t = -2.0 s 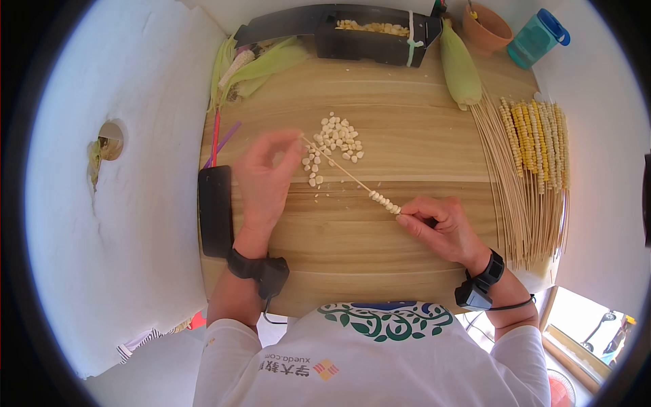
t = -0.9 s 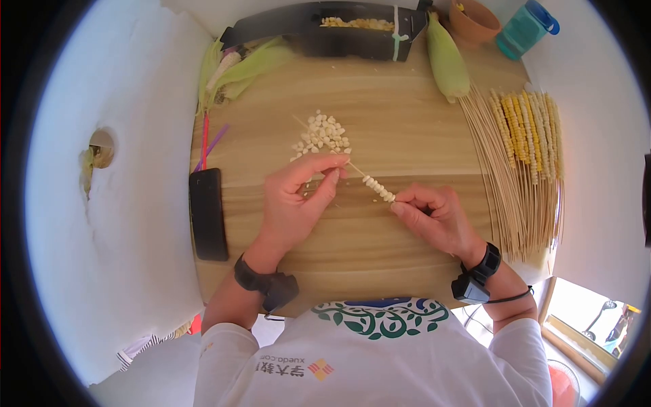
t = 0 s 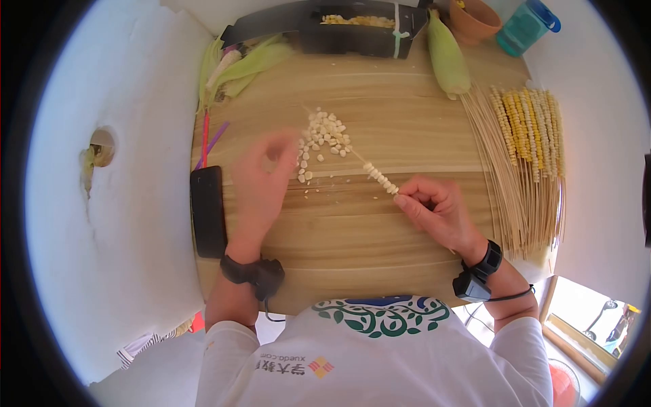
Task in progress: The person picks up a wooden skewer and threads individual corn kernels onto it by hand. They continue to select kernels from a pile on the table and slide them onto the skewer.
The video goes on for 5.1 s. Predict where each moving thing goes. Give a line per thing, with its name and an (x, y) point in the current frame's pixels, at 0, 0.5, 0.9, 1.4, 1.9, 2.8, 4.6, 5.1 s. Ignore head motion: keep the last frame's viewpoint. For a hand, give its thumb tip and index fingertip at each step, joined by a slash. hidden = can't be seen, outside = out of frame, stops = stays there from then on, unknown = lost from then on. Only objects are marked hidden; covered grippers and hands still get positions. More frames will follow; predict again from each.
wooden skewer with corn kernels: (375, 174) (372, 178) (372, 178) (369, 185) (367, 190) (367, 190) (367, 189) (369, 185)
pale corn kernel: (320, 158) (322, 158) (317, 156) (284, 128) (283, 129) (283, 130) (286, 130) (321, 146)
left hand: (294, 150)/(294, 136) (313, 163)/(313, 155) (311, 161)/(309, 155) (281, 138)/(279, 124) (281, 138)/(279, 123) (281, 139)/(278, 123) (283, 141)/(278, 132) (315, 159)/(313, 147)

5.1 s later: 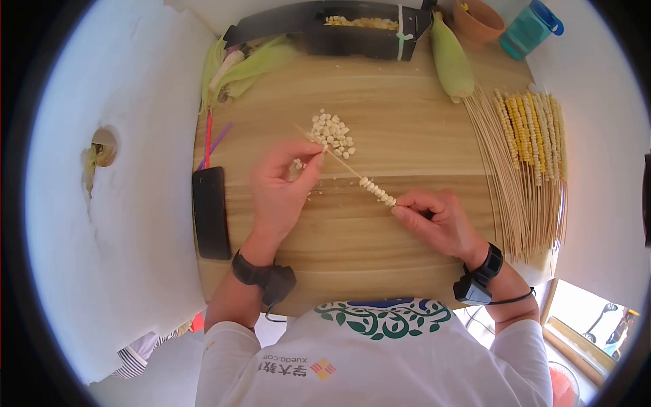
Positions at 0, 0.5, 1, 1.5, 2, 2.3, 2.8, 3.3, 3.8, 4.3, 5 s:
pale corn kernel: (324, 149) (361, 172) (365, 174) hidden hidden hidden hidden hidden hidden hidden hidden
left hand: (318, 161)/(317, 149) (347, 186)/(354, 173) (349, 191)/(359, 175) (314, 161)/(315, 149) (309, 182)/(306, 166) (315, 171)/(312, 161) (287, 147)/(288, 138) (292, 158)/(288, 151) (296, 161)/(291, 154) (288, 162)/(284, 152) (281, 160)/(279, 153)

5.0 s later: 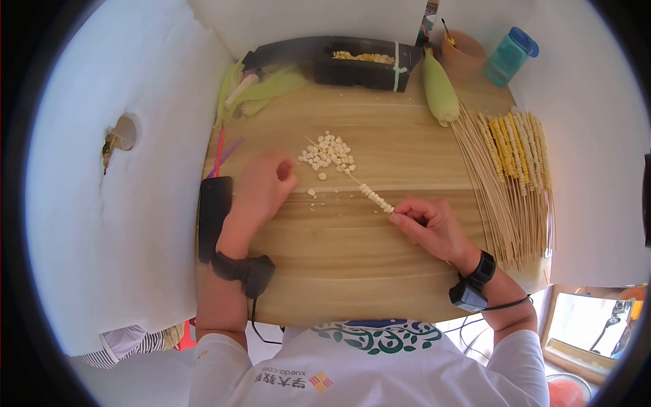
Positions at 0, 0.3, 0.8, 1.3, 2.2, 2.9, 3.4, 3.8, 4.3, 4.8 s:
pale corn kernel: hidden (296, 148) (298, 146) (298, 146) (297, 145) (301, 149) (324, 159) (358, 183) hidden hidden
left hand: (289, 172)/(287, 166) (293, 151)/(294, 143) (295, 152)/(296, 143) (295, 151)/(295, 144) (296, 150)/(293, 144) (299, 154)/(295, 148) (321, 167)/(320, 157) (348, 192)/(353, 179) (311, 168)/(313, 158) (318, 182)/(317, 174)

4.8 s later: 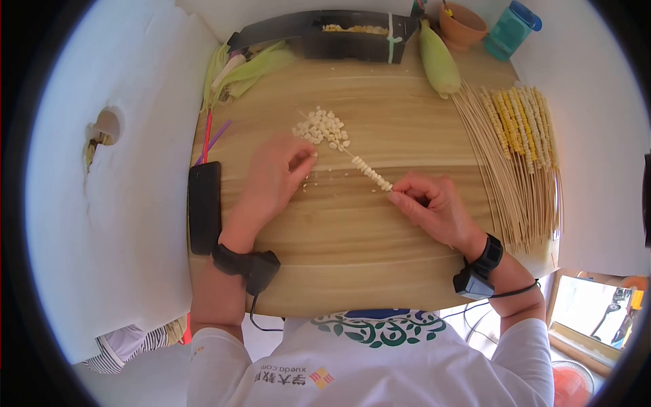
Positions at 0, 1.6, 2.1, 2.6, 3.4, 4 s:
pale corn kernel: (314, 154) (289, 126) (293, 126) (313, 136) (351, 164) hidden
left hand: (309, 160)/(308, 152) (283, 135)/(281, 125) (288, 137)/(286, 124) (308, 147)/(310, 134) (339, 172)/(349, 155) (322, 154)/(325, 141)

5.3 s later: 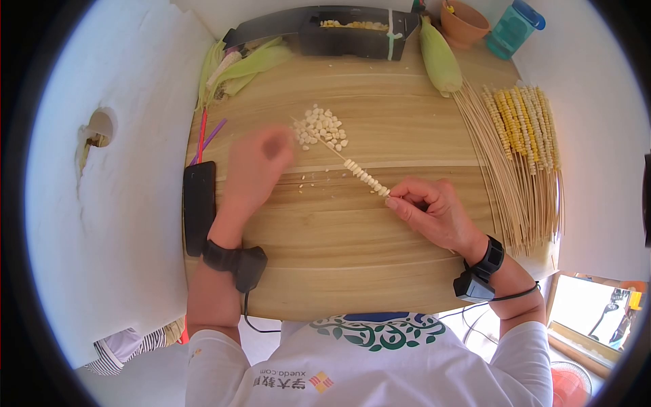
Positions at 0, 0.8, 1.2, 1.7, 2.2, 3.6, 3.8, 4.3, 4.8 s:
left hand: (286, 146)/(284, 140) (286, 131)/(285, 121) (284, 130)/(283, 120) (282, 130)/(282, 120) (281, 132)/(280, 123) (282, 136)/(282, 125) (284, 136)/(284, 126) (288, 136)/(289, 125) (290, 136)/(288, 125)

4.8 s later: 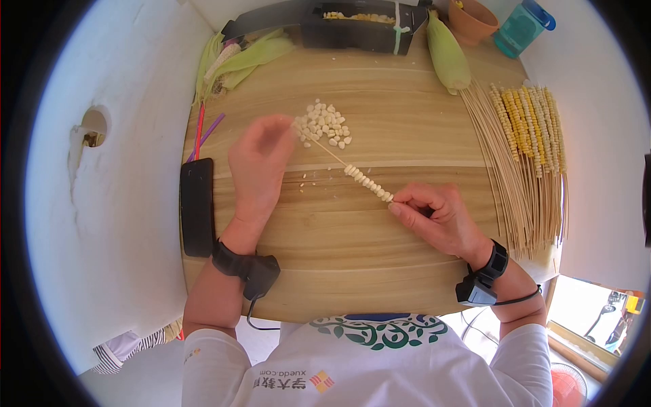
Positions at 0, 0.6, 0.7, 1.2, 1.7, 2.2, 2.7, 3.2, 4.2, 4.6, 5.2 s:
wooden skewer with corn kernels: (369, 184) (371, 181) (371, 181) (372, 178) (374, 177) (375, 173) (376, 171) (376, 169) (377, 171) (376, 172) (370, 186)
pale corn kernel: (296, 122) (311, 129) (313, 130) (345, 154) (353, 158) hidden hidden hidden hidden hidden hidden
pale corn kernel: hidden hidden hidden hidden hidden hidden hidden hidden (320, 151) (305, 137) (286, 119)
left hand: (290, 133)/(289, 121) (305, 138)/(306, 124) (307, 141)/(310, 127) (334, 162)/(342, 150) (338, 168)/(348, 154) (309, 144)/(316, 129) (309, 149)/(317, 130) (340, 172)/(347, 148) (311, 158)/(316, 147) (294, 139)/(292, 134) (282, 125)/(283, 115)

